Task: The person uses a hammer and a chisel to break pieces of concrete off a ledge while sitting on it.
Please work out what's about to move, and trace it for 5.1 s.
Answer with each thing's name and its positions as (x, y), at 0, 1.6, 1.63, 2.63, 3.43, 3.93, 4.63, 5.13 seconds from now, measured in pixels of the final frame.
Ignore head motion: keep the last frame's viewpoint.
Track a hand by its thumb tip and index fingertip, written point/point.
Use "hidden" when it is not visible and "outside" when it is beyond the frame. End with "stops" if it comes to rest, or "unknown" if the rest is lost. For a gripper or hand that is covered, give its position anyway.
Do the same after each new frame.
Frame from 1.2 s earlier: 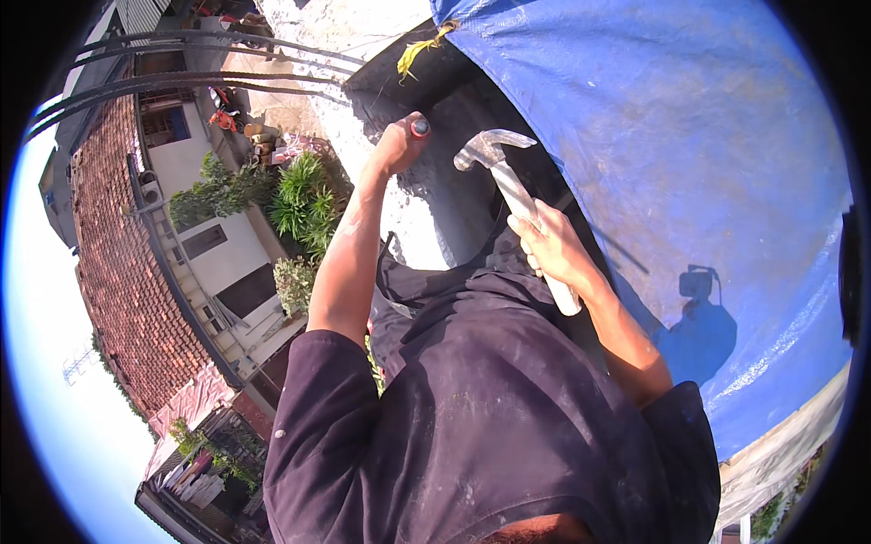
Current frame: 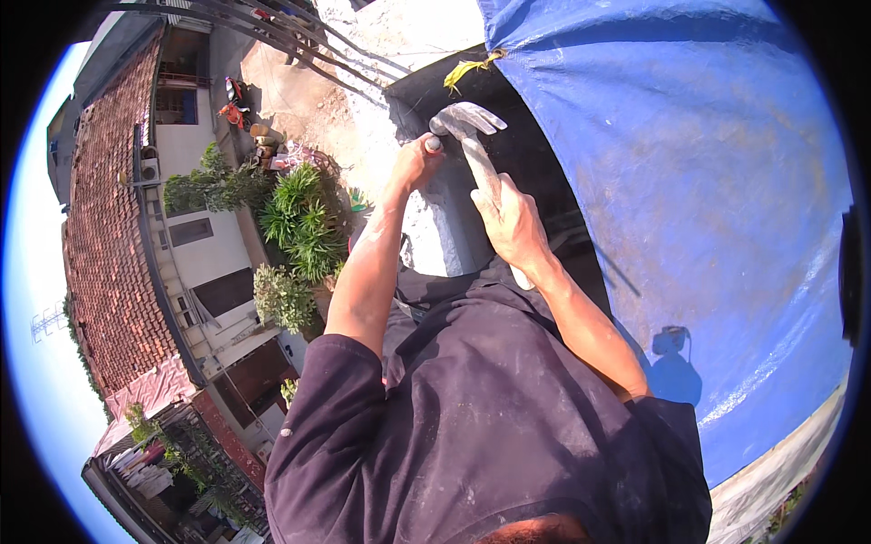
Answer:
claw hammer with pale wooden handle: (485, 174) (548, 215) (545, 215) (519, 184) (488, 162) (501, 157) (477, 152) (524, 172)
chisel with ribbed orange grip: (431, 147) (473, 161) (469, 160) (448, 150) (444, 147) (441, 145) (422, 144) (472, 153)
left hand: (441, 154)/(438, 142) (491, 161)/(487, 159) (484, 158)/(480, 157) (453, 151)/(452, 143) (447, 146)/(446, 139) (447, 146)/(447, 137) (429, 146)/(431, 139) (482, 155)/(478, 147)
right hand: (474, 192)/(490, 192) (536, 226)/(543, 227) (534, 228)/(541, 229) (507, 202)/(522, 198) (478, 178)/(488, 183) (483, 181)/(496, 172) (468, 175)/(481, 174) (515, 184)/(523, 192)

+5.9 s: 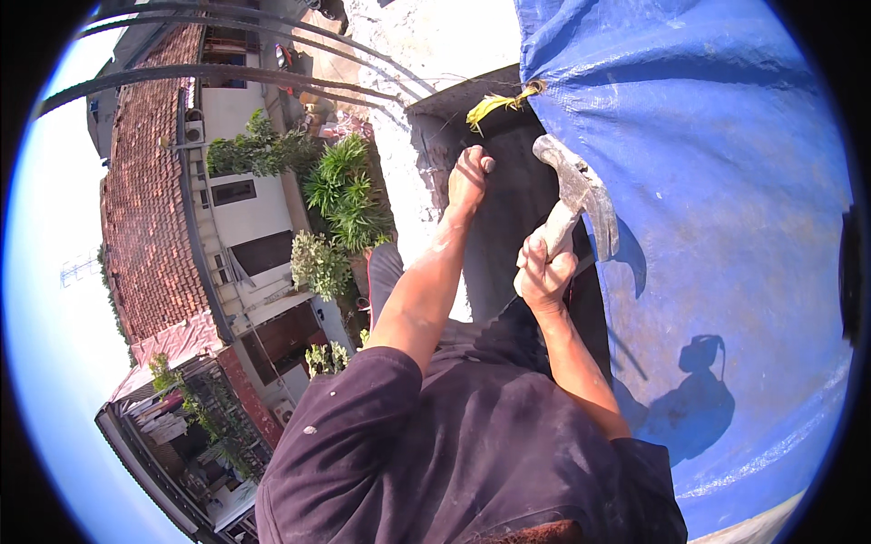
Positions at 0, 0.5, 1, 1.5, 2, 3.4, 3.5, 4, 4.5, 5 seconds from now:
claw hammer with pale wooden handle: (566, 211) (534, 201) (513, 189) (504, 186) (522, 199) (528, 209) (530, 217) (523, 187) (537, 192) (527, 205)
chisel with ribbed orange grip: (478, 165) (479, 158) (464, 161) (447, 152) (432, 137) (452, 133) (452, 136) (457, 144) (452, 142) (453, 156)
left hand: (483, 160)/(483, 156) (483, 157)/(483, 153) (470, 164)/(475, 153) (455, 155)/(461, 141) (468, 134)/(464, 134) (467, 144)/(463, 134) (466, 146)/(461, 135) (467, 154)/(467, 140) (463, 152)/(461, 142) (470, 161)/(467, 152)
right hand: (528, 234)/(533, 223) (511, 220)/(521, 219) (508, 211)/(518, 214) (493, 208)/(507, 205) (525, 208)/(540, 206) (519, 230)/(532, 233) (517, 244)/(531, 238) (511, 210)/(526, 216) (524, 217)/(535, 218) (518, 227)/(529, 228)

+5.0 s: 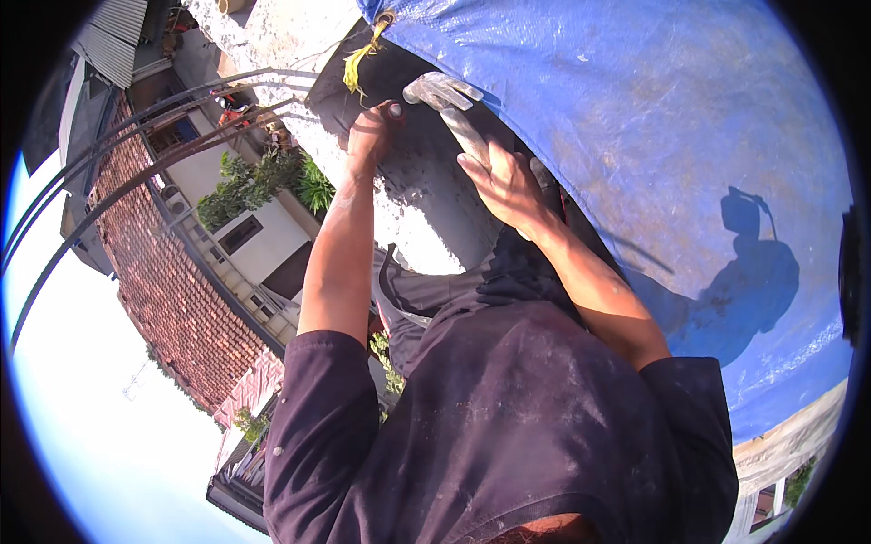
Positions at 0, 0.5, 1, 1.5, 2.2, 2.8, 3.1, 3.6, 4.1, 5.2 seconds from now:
claw hammer with pale wooden handle: (463, 132) (427, 133) (433, 127) (570, 210) (548, 236) (589, 209) (592, 200) (594, 191) (584, 177) (612, 202)
chisel with ribbed orange grip: (382, 117) (374, 124) (381, 116) (460, 136) (510, 259) (573, 226) (574, 213) (577, 200) (566, 188) (595, 209)
left hand: (401, 113)/(395, 106) (390, 114)/(391, 109) (396, 113)/(397, 105) (470, 136)/(464, 125) (508, 289)/(507, 265) (416, 528)/(429, 532) (424, 519)/(432, 522) (432, 509)/(432, 511) stops
right hand: (463, 159)/(479, 154) (443, 164)/(438, 151) (437, 148)/(455, 143) (557, 237)/(568, 238) (546, 258)/(547, 251) (589, 231)/(592, 229) (590, 226)/(596, 218) (591, 220)/(597, 207) (589, 211)/(597, 197) (599, 229)/(608, 217)

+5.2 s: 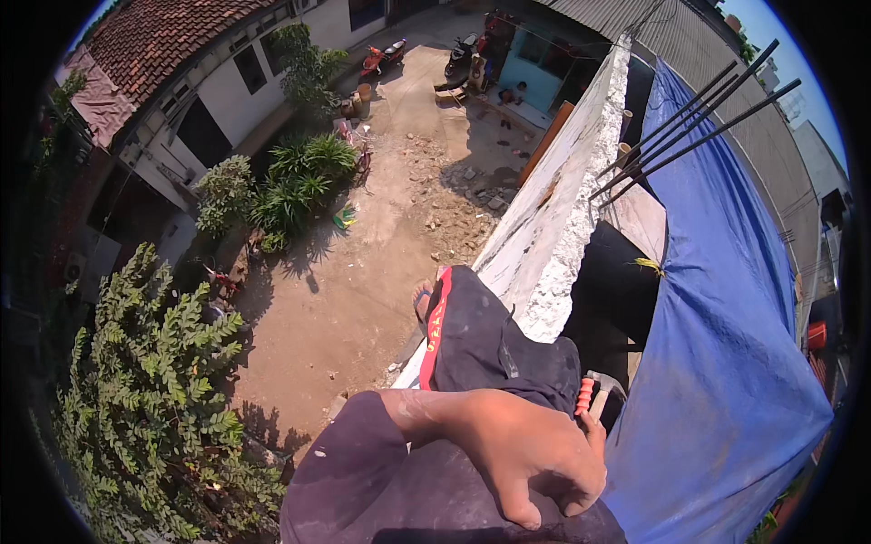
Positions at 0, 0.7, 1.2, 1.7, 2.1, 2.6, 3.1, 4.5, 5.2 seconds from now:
claw hammer with pale wooden handle: (600, 401) (592, 407) hidden hidden hidden (604, 377) (601, 375) hidden (585, 405)
left hand: (524, 522)/(555, 504) (529, 515)/(583, 503) (543, 520)/(599, 486) (534, 523)/(597, 476) (526, 366)/(510, 317) (530, 329)/(515, 290) (485, 298)/(457, 294) (478, 302)/(453, 298) (423, 319)/(410, 314)
right hand: (580, 409)/(579, 411) (573, 415)/(572, 415) (563, 365)/(562, 365) (552, 349)/(552, 350) (564, 365)/(564, 366) (567, 371)/(567, 372) (567, 372)/(566, 375) (577, 379)/(577, 383) (568, 403)/(568, 408)

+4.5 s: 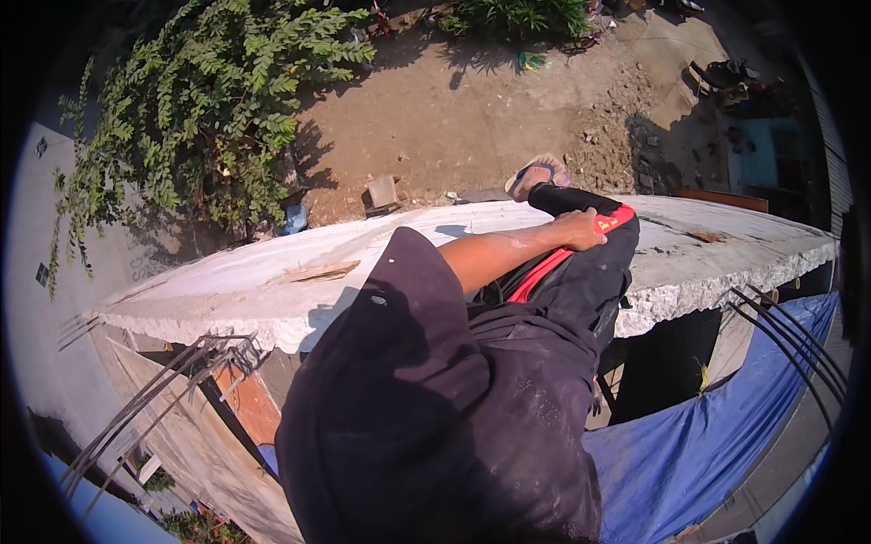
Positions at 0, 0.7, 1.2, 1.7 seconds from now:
claw hammer with pale wooden handle: hidden (568, 400) (597, 379) (608, 369)
chisel with ribbed orange grip: hidden (569, 379) (591, 362) (605, 347)
left hand: (604, 242)/(588, 214) (551, 201)/(542, 185) (607, 329)/(605, 322) (606, 349)/(608, 339)
right hand: (586, 377)/(580, 377) (564, 384)/(559, 387) (586, 374)/(580, 373) (601, 371)/(600, 358)

